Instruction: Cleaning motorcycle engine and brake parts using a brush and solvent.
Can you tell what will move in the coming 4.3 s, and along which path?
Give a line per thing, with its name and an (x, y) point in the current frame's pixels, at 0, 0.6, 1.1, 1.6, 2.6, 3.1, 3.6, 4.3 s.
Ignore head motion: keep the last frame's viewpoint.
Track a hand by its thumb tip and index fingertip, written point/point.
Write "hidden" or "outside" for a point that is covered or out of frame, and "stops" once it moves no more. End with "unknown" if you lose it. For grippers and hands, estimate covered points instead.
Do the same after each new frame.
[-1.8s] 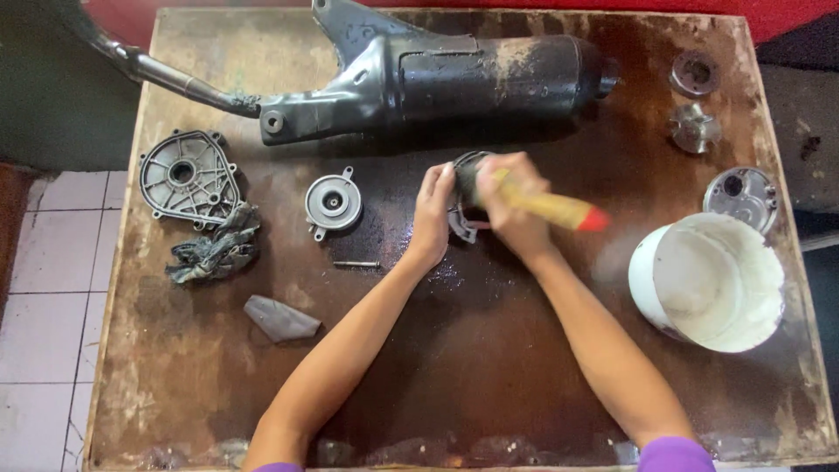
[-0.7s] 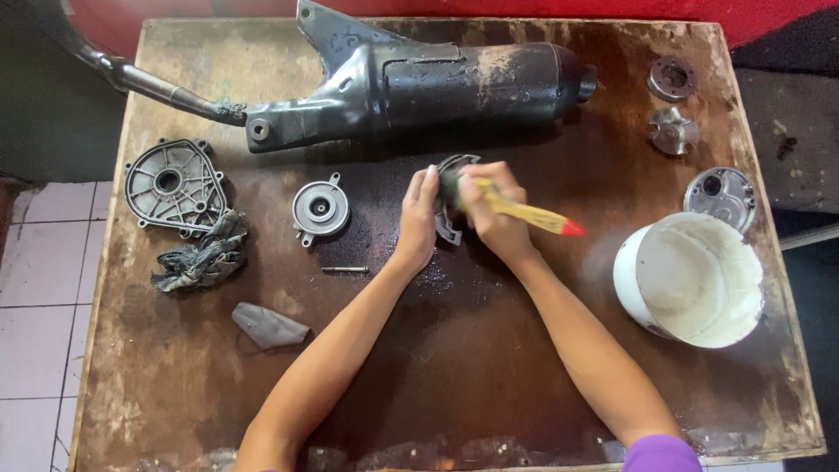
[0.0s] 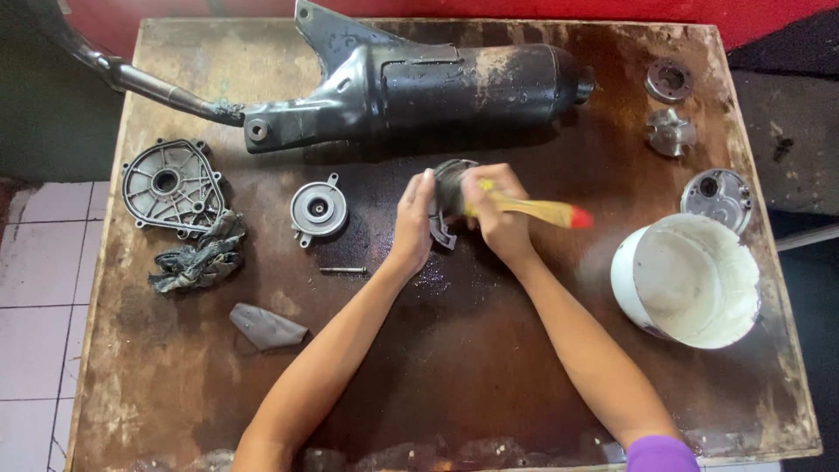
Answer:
yellow paintbrush with red tip: (516, 206) (514, 204) (515, 208) (509, 203) (503, 220) (515, 204) (522, 201) (515, 213)

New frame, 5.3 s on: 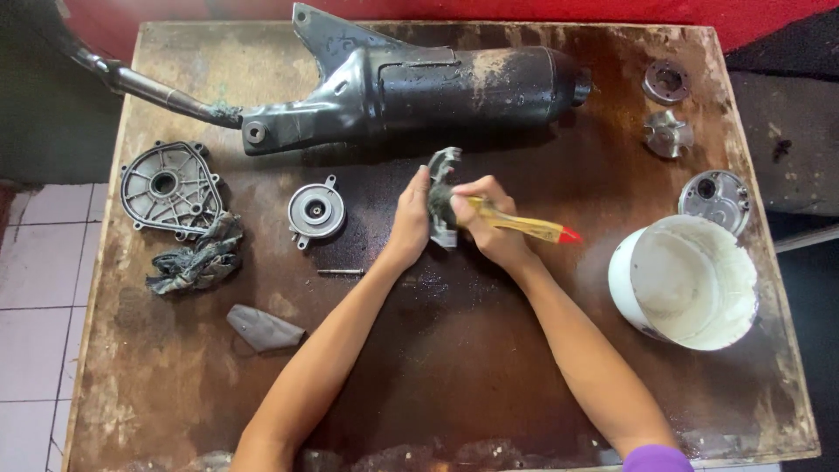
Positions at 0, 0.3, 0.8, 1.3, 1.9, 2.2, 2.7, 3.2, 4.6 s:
yellow paintbrush with red tip: (506, 222) (504, 218) (501, 224) (511, 222) (515, 208) (513, 207) (515, 211) (517, 194) (516, 215)
left hand: (424, 172)/(451, 176) (424, 173)/(448, 175) (422, 172)/(444, 174) (425, 174)/(448, 175) (425, 174)/(445, 166) (424, 173)/(446, 173) (425, 175)/(445, 172) (427, 174)/(448, 171) (429, 177)/(438, 188)
right hand: (466, 193)/(466, 190) (459, 198)/(459, 198) (462, 195)/(463, 193) (474, 185)/(478, 186) (471, 185)/(472, 187) (465, 197)/(466, 200) (463, 200)/(465, 201) (482, 188)/(479, 194) (470, 187)/(468, 188)

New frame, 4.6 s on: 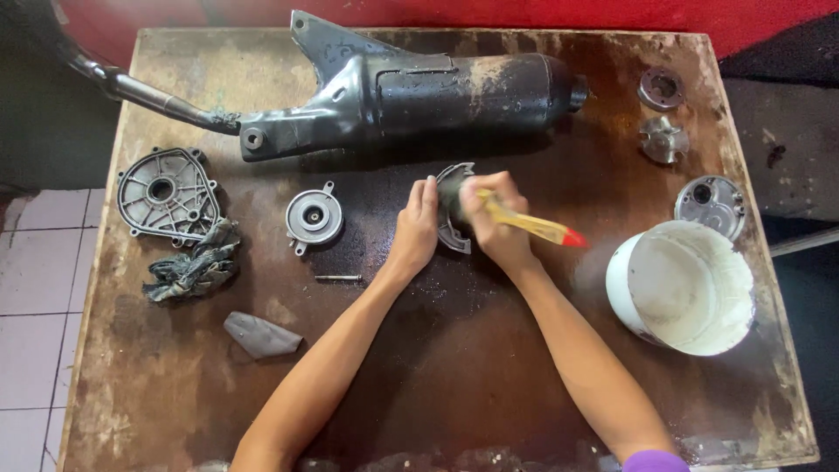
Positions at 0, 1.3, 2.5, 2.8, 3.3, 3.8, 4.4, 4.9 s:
yellow paintbrush with red tip: (514, 219) (526, 226) (496, 221) (512, 205) (506, 215) (513, 217) (510, 222) (504, 223)
right hand: (469, 191)/(466, 192) (483, 207)/(488, 199) (453, 193)/(457, 186) (460, 190)/(459, 190) (460, 192)/(457, 191) (462, 197)/(457, 192) (454, 213)/(448, 211) (456, 207)/(451, 202)

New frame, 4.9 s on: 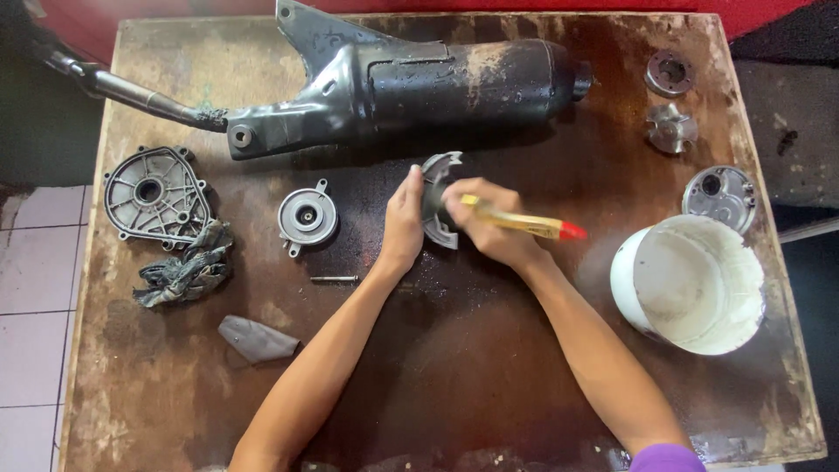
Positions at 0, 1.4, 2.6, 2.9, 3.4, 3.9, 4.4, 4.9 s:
yellow paintbrush with red tip: (505, 219) (511, 201) (523, 205) (533, 196) (522, 203) (515, 206) stops
right hand: (455, 203)/(450, 198) (461, 205)/(451, 213) (474, 188)/(467, 186) (489, 172)/(483, 169) (477, 176)/(474, 165) (465, 193)/(459, 190) (466, 194)/(458, 185) (460, 198)/(454, 188)

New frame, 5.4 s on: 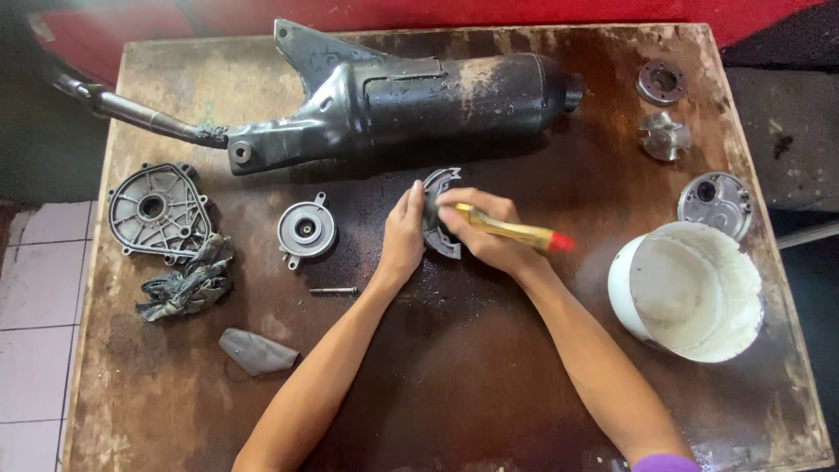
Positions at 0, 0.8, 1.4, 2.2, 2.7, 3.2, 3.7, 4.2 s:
yellow paintbrush with red tip: (498, 227) (503, 222) (502, 227) (508, 221) (509, 209) (516, 205) (511, 202) (408, 241)
curved metal brake shoe: (431, 214) (430, 214) (428, 219) (431, 203) (432, 207) (437, 209) (432, 215) (295, 310)
left hand: (419, 187)/(438, 198) (412, 184)/(439, 196) (412, 186)/(438, 199) (411, 181)/(437, 201) (415, 182)/(443, 208) (421, 185)/(447, 205) (421, 186)/(444, 198) (286, 277)/(300, 257)
right hand: (449, 211)/(445, 200) (454, 200)/(453, 191) (456, 208)/(462, 208) (456, 201)/(462, 198) (457, 195)/(457, 190) (464, 193)/(469, 194) (462, 197)/(467, 201) (354, 248)/(353, 239)

